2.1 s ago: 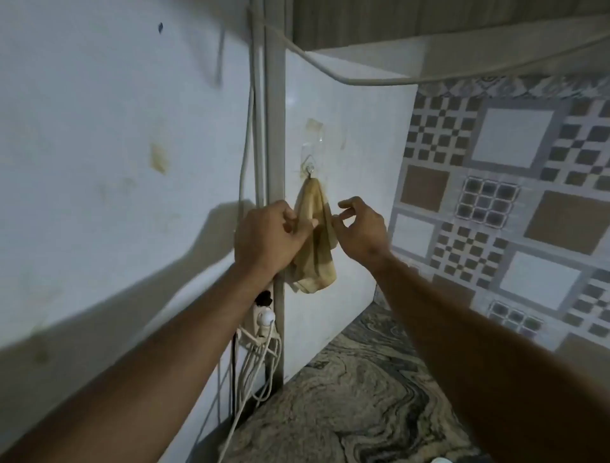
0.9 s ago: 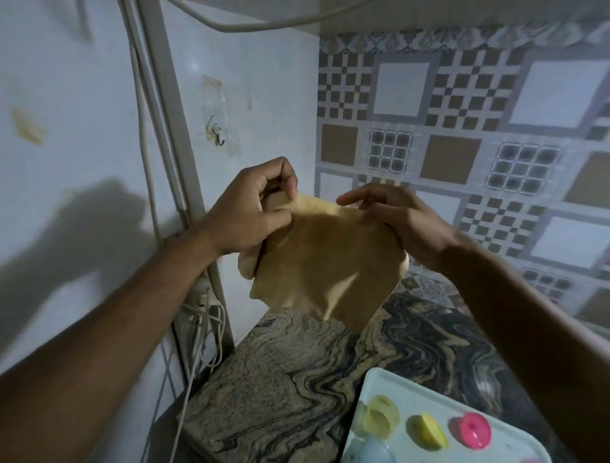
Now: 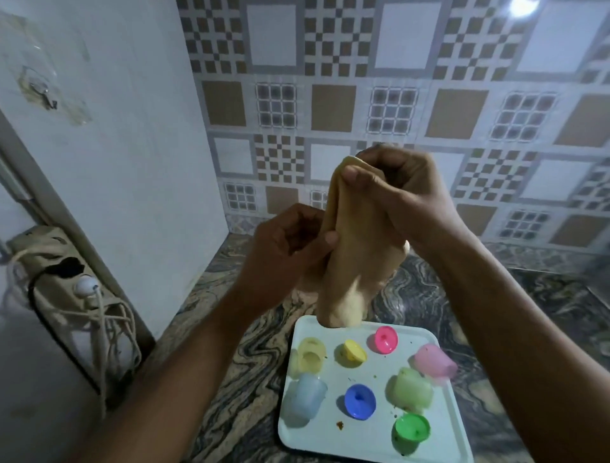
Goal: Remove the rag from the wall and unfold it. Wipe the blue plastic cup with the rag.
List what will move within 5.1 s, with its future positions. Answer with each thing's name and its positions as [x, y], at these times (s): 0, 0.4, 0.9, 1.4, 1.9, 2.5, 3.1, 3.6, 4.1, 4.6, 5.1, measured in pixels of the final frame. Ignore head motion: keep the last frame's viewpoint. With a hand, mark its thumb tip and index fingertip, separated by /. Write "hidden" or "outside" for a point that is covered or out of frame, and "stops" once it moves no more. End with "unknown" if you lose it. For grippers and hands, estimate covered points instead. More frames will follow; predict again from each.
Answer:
yellow rag: [357, 243] [355, 303] [364, 328] [411, 375] [397, 413] [391, 392] [400, 356] [399, 378] [414, 366] [396, 362] [403, 364]
translucent blue plastic cup: [305, 398] [305, 398] [305, 398] [305, 398] [311, 393] [343, 347] [358, 350] [355, 337] [353, 326] [358, 334] [343, 318]
left hand: [331, 235]/[332, 229] [345, 250]/[352, 237] [355, 273]/[356, 265] [309, 385]/[319, 347] [304, 411]/[311, 367] [356, 377]/[337, 317] [365, 383]/[342, 323] [376, 367]/[342, 310] [369, 365]/[325, 314] [372, 365]/[345, 306] [357, 356]/[318, 306]
right hand: [347, 171]/[347, 175] [359, 233]/[359, 229] [363, 300]/[355, 288] [408, 326]/[404, 334] [388, 365]/[389, 371] [374, 361]/[394, 368] [395, 322]/[409, 332] [389, 350]/[407, 350] [415, 326]/[428, 338] [381, 335]/[403, 337] [397, 333]/[411, 341]

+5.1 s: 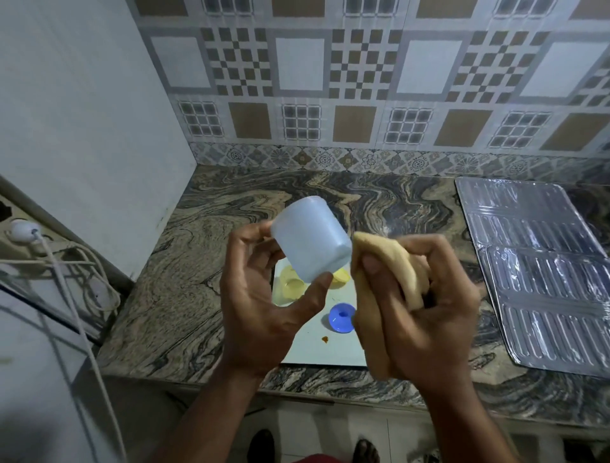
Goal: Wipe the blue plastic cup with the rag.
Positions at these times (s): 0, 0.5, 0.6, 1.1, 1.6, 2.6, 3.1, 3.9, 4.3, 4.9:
yellow rag: [379, 282] [383, 257] [390, 248] [374, 282] [384, 273] [387, 268] [374, 280] [390, 281] [390, 270] [380, 272]
translucent blue plastic cup: [312, 239] [332, 254] [337, 252] [321, 238] [314, 242] [322, 235] [325, 244] [332, 246] [324, 238] [328, 234]
left hand: [329, 278]/[282, 228] [347, 283]/[310, 223] [347, 286]/[307, 225] [332, 271]/[290, 212] [329, 278]/[283, 227] [337, 276]/[289, 219] [339, 274]/[306, 214] [343, 278]/[302, 219] [340, 274]/[294, 222] [330, 259]/[302, 217]
right hand: [372, 249]/[389, 256] [372, 225]/[390, 228] [378, 212]/[392, 218] [359, 256]/[379, 256] [382, 238]/[396, 244] [383, 232]/[396, 237] [357, 249]/[379, 252] [382, 248]/[393, 254] [385, 228]/[395, 233] [370, 245]/[381, 247]

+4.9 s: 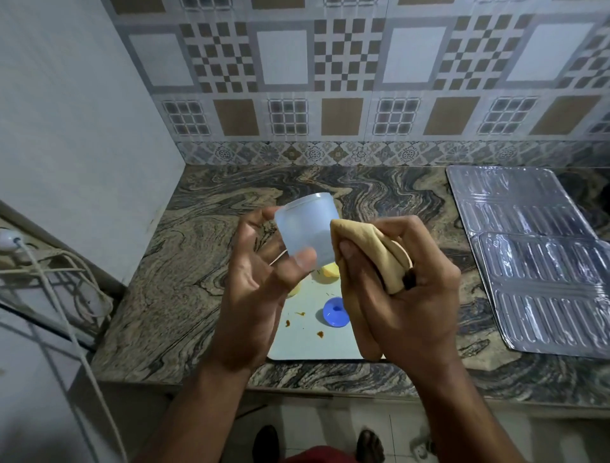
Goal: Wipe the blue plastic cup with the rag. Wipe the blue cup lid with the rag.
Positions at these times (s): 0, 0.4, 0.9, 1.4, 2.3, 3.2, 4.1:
yellow rag: [362, 265] [364, 285] [386, 302] [373, 296] [370, 284] [342, 307] [444, 347]
translucent blue plastic cup: [308, 229] [330, 235] [352, 269] [355, 267] [337, 288] [206, 333] [253, 328]
left hand: [312, 254]/[285, 213] [328, 246]/[287, 207] [311, 252]/[323, 230] [305, 244]/[352, 236] [335, 289]/[291, 240] [242, 337]/[228, 309] [350, 326]/[343, 311]
right hand: [350, 239]/[363, 240] [362, 233]/[373, 252] [372, 229]/[364, 242] [368, 235]/[360, 238] [352, 232]/[365, 250] [322, 259]/[328, 268] [426, 295]/[436, 308]

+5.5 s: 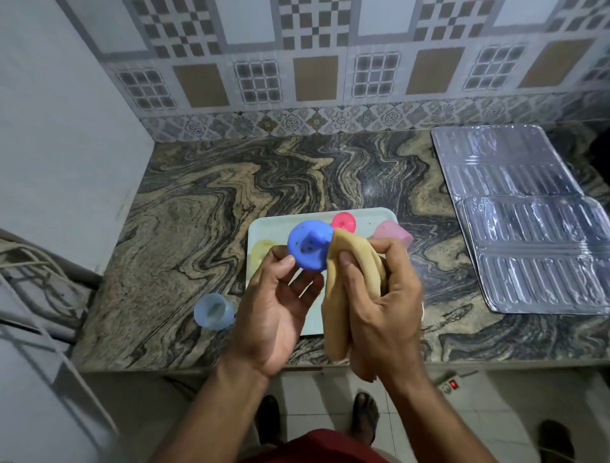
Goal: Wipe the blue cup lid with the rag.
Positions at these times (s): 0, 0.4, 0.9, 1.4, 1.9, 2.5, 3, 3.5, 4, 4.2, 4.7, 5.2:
yellow rag: [343, 282] [345, 275] [354, 247] [343, 285] [346, 266] [352, 261] [369, 246] [349, 253] [341, 231] [371, 238] [341, 240] [349, 249]
blue spouted cup lid: [311, 244] [304, 254] [309, 282] [301, 277] [314, 237] [313, 254] [312, 233] [304, 233] [314, 282] [315, 265] [299, 224] [307, 218]
left hand: [297, 260]/[299, 246] [283, 257]/[287, 259] [279, 277]/[286, 275] [279, 267]/[283, 269] [333, 266]/[325, 224] [322, 269]/[327, 230] [311, 252]/[323, 227] [304, 246]/[321, 228] [303, 286]/[317, 279] [305, 277]/[317, 267] [317, 248]/[313, 232] [316, 248]/[314, 238]
right hand: [348, 257]/[353, 256] [338, 254]/[334, 243] [345, 221]/[353, 223] [333, 246]/[342, 254] [350, 228]/[353, 233] [345, 219]/[347, 222] [377, 212]/[383, 220] [340, 226]/[353, 229] [316, 227]/[331, 225] [347, 198]/[360, 207] [324, 220]/[342, 225] [338, 193]/[351, 213]

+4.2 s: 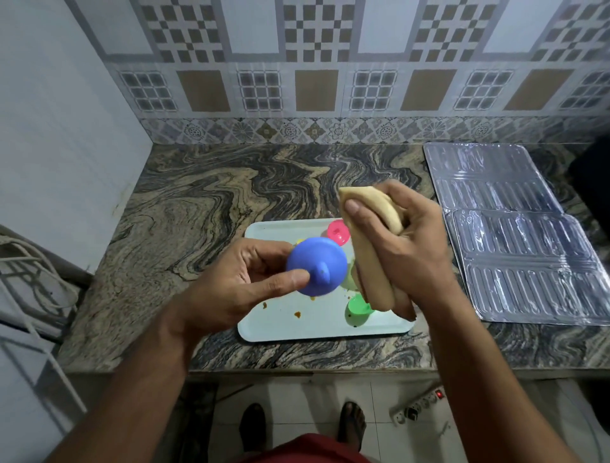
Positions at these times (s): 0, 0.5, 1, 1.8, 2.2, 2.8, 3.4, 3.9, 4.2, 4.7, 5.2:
yellow rag: [370, 243] [342, 244] [349, 253] [348, 242] [355, 252] [347, 275] [319, 279] [292, 296] [285, 299] [301, 297] [374, 282]
blue spouted cup lid: [317, 266] [302, 223] [310, 214] [306, 246] [233, 253] [297, 240] [267, 253] [182, 312] [189, 315] [193, 313] [210, 305]
left hand: [306, 278]/[317, 269] [319, 251]/[315, 236] [318, 251]/[317, 241] [301, 263]/[314, 250] [266, 233]/[269, 246] [293, 239]/[301, 225] [274, 254]/[264, 249] [197, 307]/[187, 307] [204, 313]/[194, 310] [205, 313]/[197, 311] [241, 295]/[237, 286]
right hand: [348, 205]/[360, 214] [327, 225]/[344, 230] [341, 199]/[352, 219] [333, 213]/[346, 217] [340, 204]/[354, 213] [322, 237]/[335, 231] [303, 258]/[316, 256] [272, 268]/[288, 266] [266, 273]/[282, 273] [284, 269]/[296, 267] [364, 243]/[376, 247]

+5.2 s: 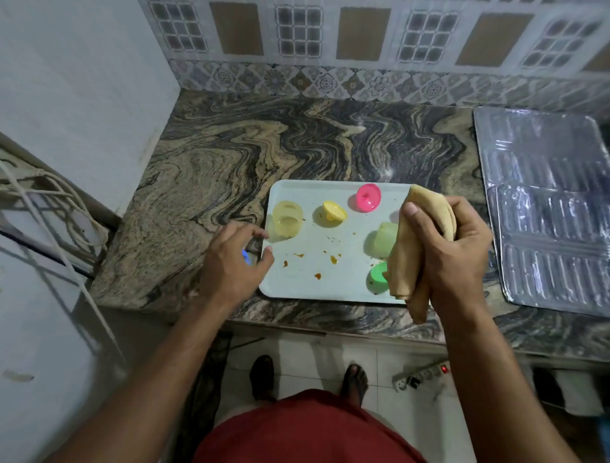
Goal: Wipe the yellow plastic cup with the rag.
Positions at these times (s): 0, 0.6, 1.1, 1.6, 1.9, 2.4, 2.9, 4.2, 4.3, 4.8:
yellow rag: [413, 248] [466, 283] [417, 276] [411, 272] [403, 272] [362, 246] [382, 255] [401, 215] [401, 215] [383, 199]
translucent yellow plastic cup: [287, 220] [297, 217] [299, 227] [299, 223] [301, 224] [332, 198] [329, 190] [332, 177] [335, 177] [345, 185]
left hand: [267, 250]/[263, 240] [302, 229]/[296, 217] [297, 214]/[294, 219] [305, 245]/[294, 208] [311, 241]/[297, 208] [348, 222]/[320, 190] [344, 221]/[312, 165] [348, 202]/[308, 162] [351, 205]/[311, 160] [359, 218]/[336, 148]
right hand: [407, 206]/[422, 211] [467, 245]/[481, 253] [415, 245]/[424, 247] [408, 244]/[415, 244] [399, 242]/[407, 243] [361, 230]/[365, 223] [384, 232]/[387, 225] [403, 175]/[426, 181] [402, 175]/[424, 182] [374, 161]/[394, 170]

